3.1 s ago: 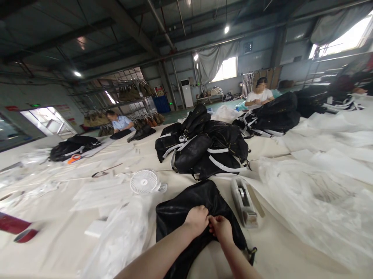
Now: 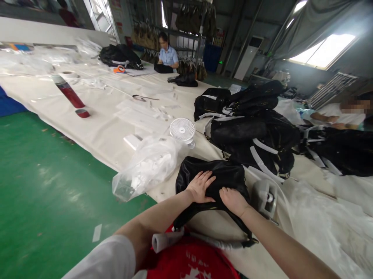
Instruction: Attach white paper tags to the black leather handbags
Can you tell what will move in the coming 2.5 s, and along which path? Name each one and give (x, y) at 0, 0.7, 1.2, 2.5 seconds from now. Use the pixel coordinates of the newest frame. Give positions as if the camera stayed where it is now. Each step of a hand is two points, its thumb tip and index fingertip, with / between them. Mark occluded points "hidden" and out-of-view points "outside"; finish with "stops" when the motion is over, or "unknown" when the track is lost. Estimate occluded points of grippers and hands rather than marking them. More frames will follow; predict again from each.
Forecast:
right hand: (224, 194)/(223, 196) (235, 193)/(231, 196) (229, 192)/(229, 196) (229, 193)/(227, 194)

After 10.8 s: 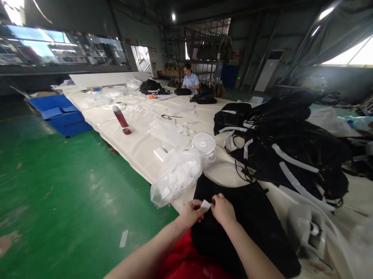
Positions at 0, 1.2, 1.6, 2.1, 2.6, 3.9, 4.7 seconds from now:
white paper tag: (206, 205) (217, 207) (212, 209) (213, 206) (215, 206) (211, 205) (211, 204)
left hand: (207, 208)/(206, 209) (220, 209)/(217, 209) (217, 211)/(214, 212) (218, 206)/(216, 206) (217, 201)/(216, 206) (209, 203)/(214, 210) (208, 209)/(211, 207)
right hand: (215, 202)/(213, 200) (220, 203)/(219, 204) (219, 210)/(217, 208) (218, 210)/(215, 208) (220, 206)/(217, 203) (212, 202)/(212, 208) (212, 201)/(212, 206)

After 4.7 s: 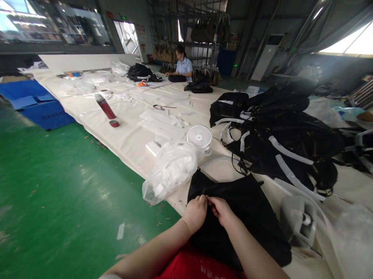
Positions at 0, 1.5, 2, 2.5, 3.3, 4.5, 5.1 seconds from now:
black leather handbag: (239, 219) (232, 212) (232, 215) (231, 207) (239, 215) (239, 218) (240, 221)
piece of clear tape: hidden hidden (311, 255) (265, 231) (209, 202) hidden hidden
left hand: (205, 206)/(207, 203) (214, 202)/(208, 201) (213, 202)/(208, 200) (212, 203)/(208, 202) (203, 203)/(207, 196) (207, 205)/(209, 205) (209, 209)/(205, 201)

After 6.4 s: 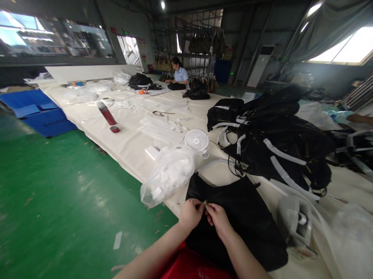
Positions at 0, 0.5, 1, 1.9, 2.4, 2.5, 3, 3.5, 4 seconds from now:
black leather handbag: (236, 219) (233, 213) (230, 208) (234, 216) (235, 216) (236, 216) (231, 219) (231, 221) (242, 231)
white paper tag: (204, 205) (204, 201) (203, 198) (203, 202) (202, 203) (203, 202) (206, 201) (206, 201) (216, 221)

